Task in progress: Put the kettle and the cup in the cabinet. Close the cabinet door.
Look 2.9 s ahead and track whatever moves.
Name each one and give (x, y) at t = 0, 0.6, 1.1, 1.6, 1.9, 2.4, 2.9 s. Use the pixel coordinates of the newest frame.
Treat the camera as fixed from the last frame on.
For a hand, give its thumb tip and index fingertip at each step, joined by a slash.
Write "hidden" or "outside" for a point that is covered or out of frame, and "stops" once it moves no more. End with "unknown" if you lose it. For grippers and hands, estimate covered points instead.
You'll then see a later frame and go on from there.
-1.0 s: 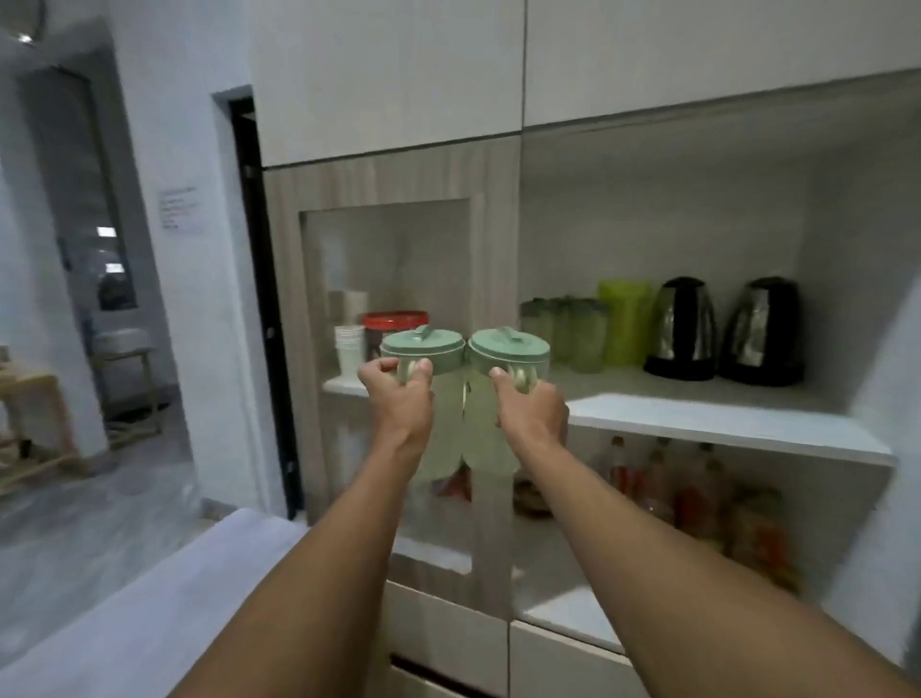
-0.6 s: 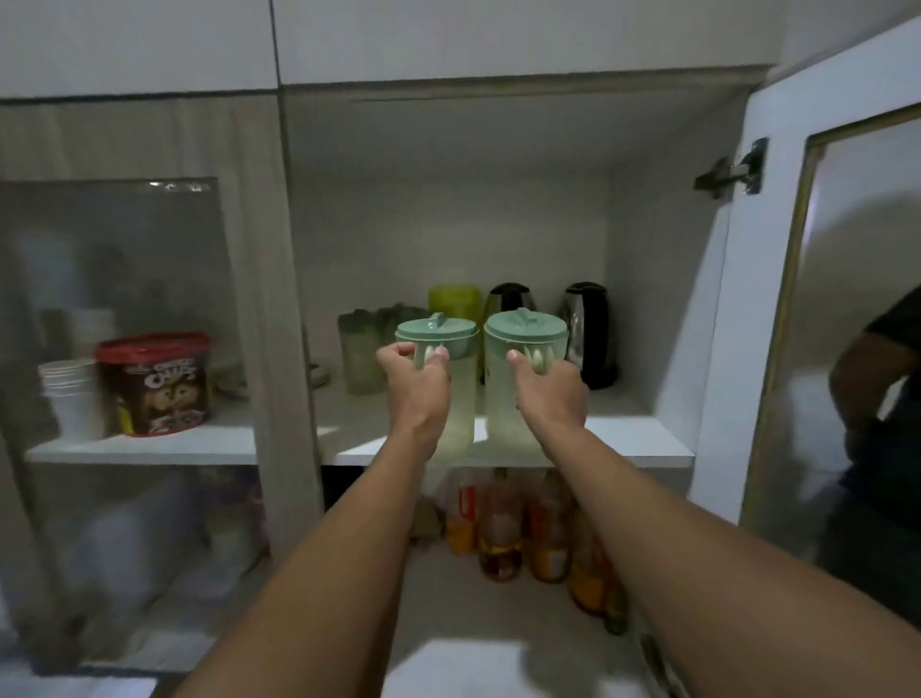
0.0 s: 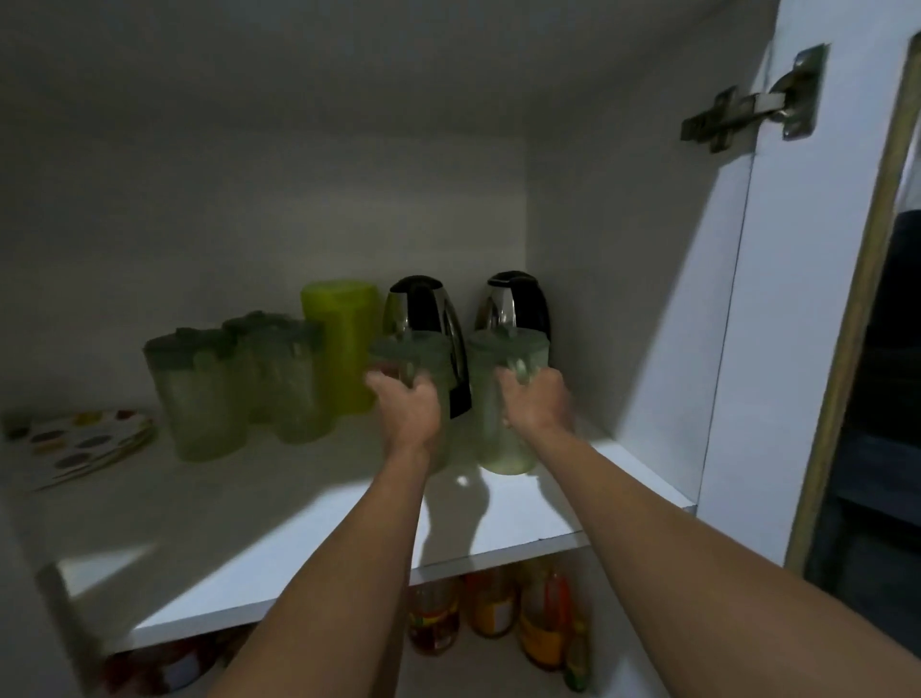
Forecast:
translucent pitcher with green lid: (412, 399) (393, 380) (388, 390) (388, 390) hidden hidden hidden
translucent pitcher with green lid: (508, 399) (472, 379) (472, 414) (472, 414) (472, 414) hidden hidden
glass-paneled cabinet door: (863, 403) (863, 403) (863, 403) (863, 403) (863, 403) (863, 403) outside
left hand: (421, 374)/(396, 369) (409, 361)/(372, 359) (508, 450)/(468, 440) unknown
right hand: (492, 368)/(505, 394) (464, 365)/(503, 371) (627, 447)/(658, 462) unknown

